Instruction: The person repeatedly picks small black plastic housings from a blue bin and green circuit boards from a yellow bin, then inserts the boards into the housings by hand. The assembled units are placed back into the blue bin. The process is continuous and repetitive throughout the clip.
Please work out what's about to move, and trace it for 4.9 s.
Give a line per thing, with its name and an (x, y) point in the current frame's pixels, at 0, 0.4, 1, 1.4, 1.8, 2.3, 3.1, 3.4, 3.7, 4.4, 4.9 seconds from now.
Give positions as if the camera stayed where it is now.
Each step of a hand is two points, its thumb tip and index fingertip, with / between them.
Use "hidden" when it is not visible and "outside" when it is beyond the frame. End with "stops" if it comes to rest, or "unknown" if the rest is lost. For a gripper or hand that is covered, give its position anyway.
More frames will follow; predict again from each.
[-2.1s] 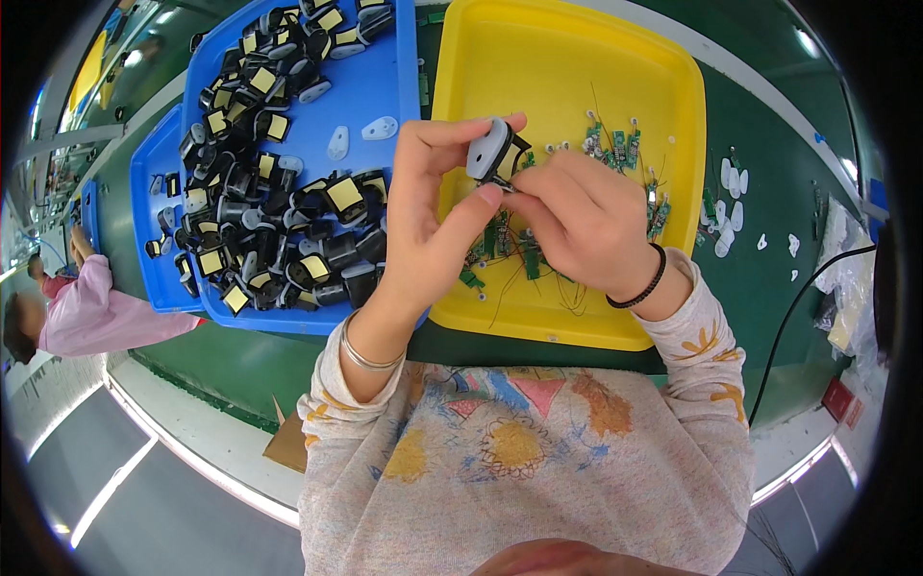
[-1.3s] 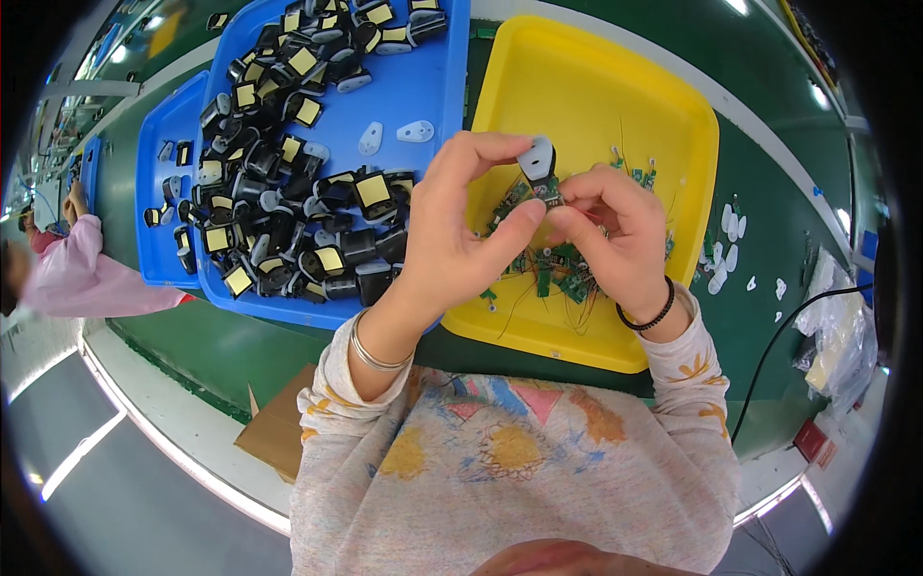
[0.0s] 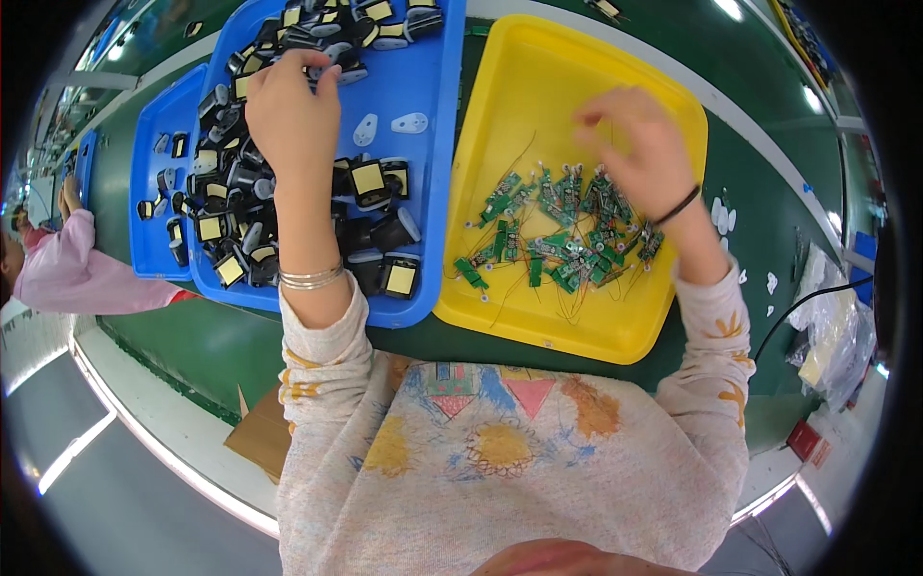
black plastic housing with grey cap: (316, 73) (500, 89) (562, 119) (560, 117) (560, 119) (550, 127) (545, 121) (542, 123) (549, 121) (539, 138) (541, 137)
small green circuit board with wires: hidden hidden (583, 170) (593, 195) (588, 204) (561, 191) (556, 175) (556, 185) (558, 175) (537, 173) (553, 164)
left hand: (339, 73)/(316, 62) (497, 120)/(481, 82) (546, 192)/(543, 154) (544, 197)/(531, 158) (541, 193)/(533, 156) (522, 186)/(521, 158) (511, 161)/(511, 137) (514, 168)/(511, 137) (521, 176)/(519, 145) (527, 182)/(512, 140) (517, 165)/(497, 120)
right hand: (587, 135)/(589, 111) (555, 204)/(566, 181) (572, 176)/(580, 150) (570, 187)/(582, 174) (565, 195)/(577, 182) (608, 296)/(624, 250) (750, 490)/(643, 494) (647, 406)/(642, 343) (547, 193)/(561, 169) (548, 177)/(552, 164) (559, 169)/(554, 161)

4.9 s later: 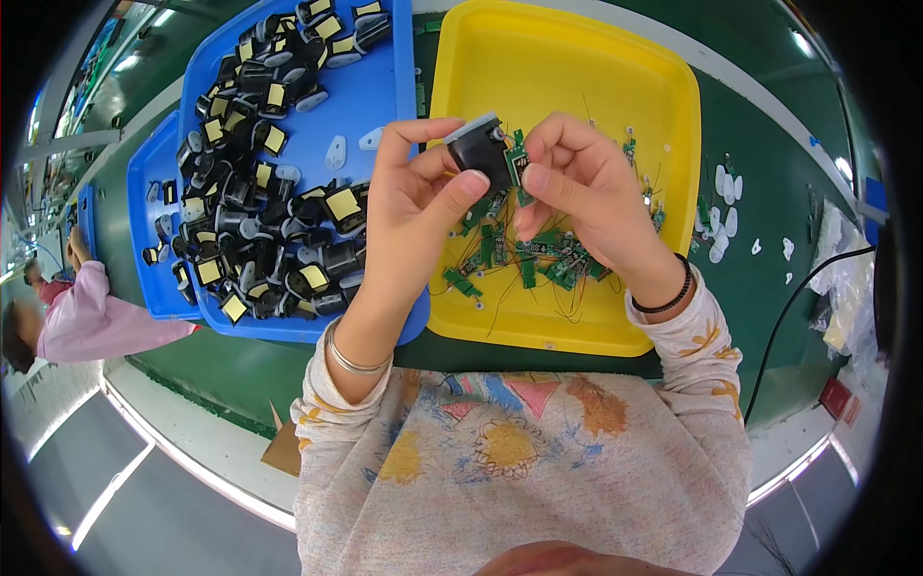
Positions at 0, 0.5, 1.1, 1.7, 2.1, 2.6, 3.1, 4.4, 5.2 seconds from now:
black plastic housing with grey cap: (480, 154) (484, 156) (487, 162) (473, 171) outside outside outside hidden hidden
small green circuit board with wires: (519, 166) (521, 166) (507, 180) (507, 177) outside hidden hidden hidden hidden
black plastic housing with grey cap: hidden hidden hidden hidden hidden hidden (463, 114) (486, 146) (480, 165)
small green circuit board with wires: hidden hidden hidden hidden hidden hidden (540, 176) (544, 194) (511, 208)
left hand: (480, 174)/(454, 127) (493, 184)/(456, 135) (494, 193)/(472, 135) (486, 192)/(480, 133) (324, 136)/(289, 123) (307, 138)/(285, 128) (464, 150)/(447, 119) (495, 197)/(477, 162) (467, 202)/(465, 175)
right hand: (525, 171)/(521, 162) (527, 169)/(525, 164) (512, 196)/(515, 184) (517, 197)/(527, 183) outside (590, 37)/(595, 32) (530, 185)/(541, 159) (525, 189)/(533, 182) (509, 220)/(509, 198)

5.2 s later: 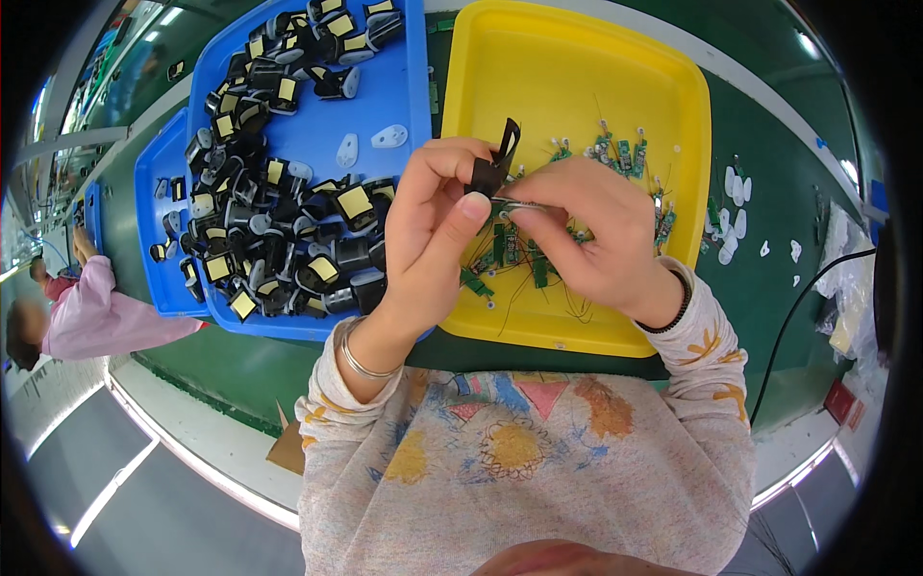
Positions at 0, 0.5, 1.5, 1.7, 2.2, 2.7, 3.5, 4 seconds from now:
black plastic housing with grey cap: (495, 163) (475, 170) (491, 183) (497, 169) (496, 166) (483, 178) outside hidden
small green circuit board with wires: (525, 206) (518, 193) (521, 200) (516, 188) (512, 198) (505, 203) hidden hidden
black plastic housing with grey cap: (355, 204) (355, 204) (355, 204) (355, 204) (355, 204) (355, 204) (363, 167) (369, 142)
left hand: (481, 199)/(479, 172) (490, 195)/(450, 138) (486, 189)/(475, 138) (502, 196)/(494, 131) (500, 206)/(501, 133) (527, 222)/(503, 134) (369, 164)/(356, 152) (370, 166)/(361, 134)
right hand: (523, 218)/(523, 196) (530, 207)/(527, 188) (528, 207)/(516, 200) (525, 208)/(521, 199) (526, 213)/(534, 201) (522, 222)/(527, 206) (570, 0)/outside (578, 58)/(579, 39)

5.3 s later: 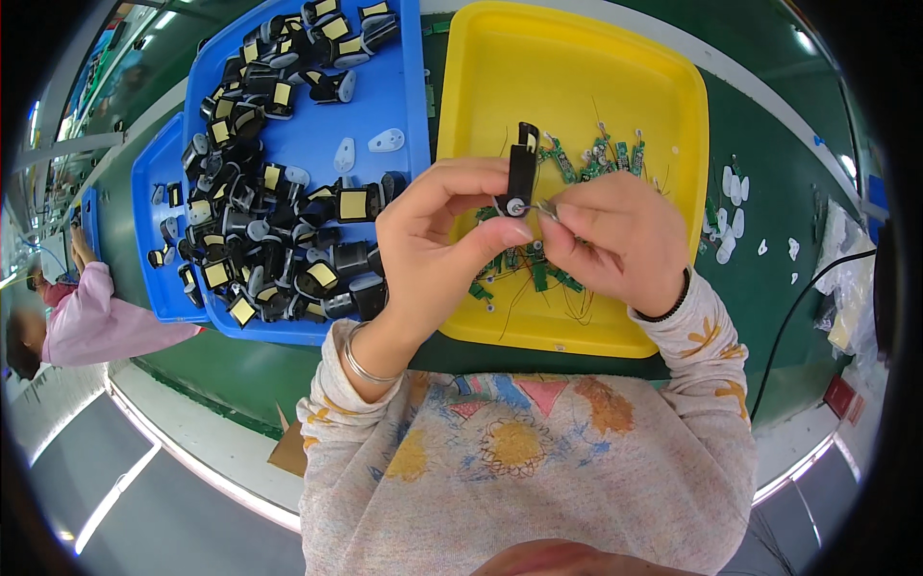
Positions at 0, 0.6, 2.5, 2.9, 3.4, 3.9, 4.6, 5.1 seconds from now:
black plastic housing with grey cap: (522, 170) (500, 157) (447, 183) (445, 190) (455, 164) (441, 177) (499, 187) (501, 182)
small green circuit board with wires: (549, 210) (538, 203) (493, 207) (494, 213) (497, 184) (496, 196) (527, 203) (524, 197)
left hand: (528, 234)/(505, 181) (514, 214)/(492, 175) (467, 217)/(428, 189) (469, 220)/(414, 206) (426, 187)/(417, 142) (428, 185)/(401, 126) (490, 204)/(470, 153) (496, 204)/(480, 155)
right hand: (543, 219)/(559, 209) (541, 217)/(556, 206) (499, 228)/(503, 212) (499, 237)/(500, 220) (508, 211)/(510, 194) (513, 216)/(508, 201) (534, 207)/(532, 200) (532, 211)/(531, 205)

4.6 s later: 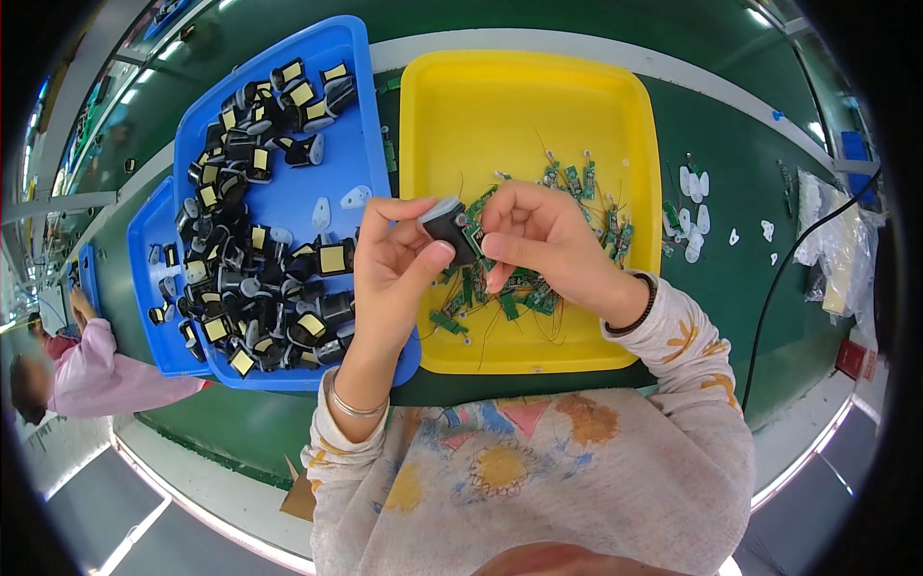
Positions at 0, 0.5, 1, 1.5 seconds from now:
black plastic housing with grey cap: (450, 230) (454, 225) (454, 221) (487, 22)
small green circuit board with wires: (479, 240) (476, 235) (469, 248) (500, 32)
left hand: (446, 246)/(424, 202) (455, 245)/(434, 202) (459, 254)/(444, 199) (374, 186)/(348, 156)
right hand: (485, 243)/(484, 237) (484, 247)/(485, 241) (481, 258)/(491, 246) (509, 50)/(515, 43)

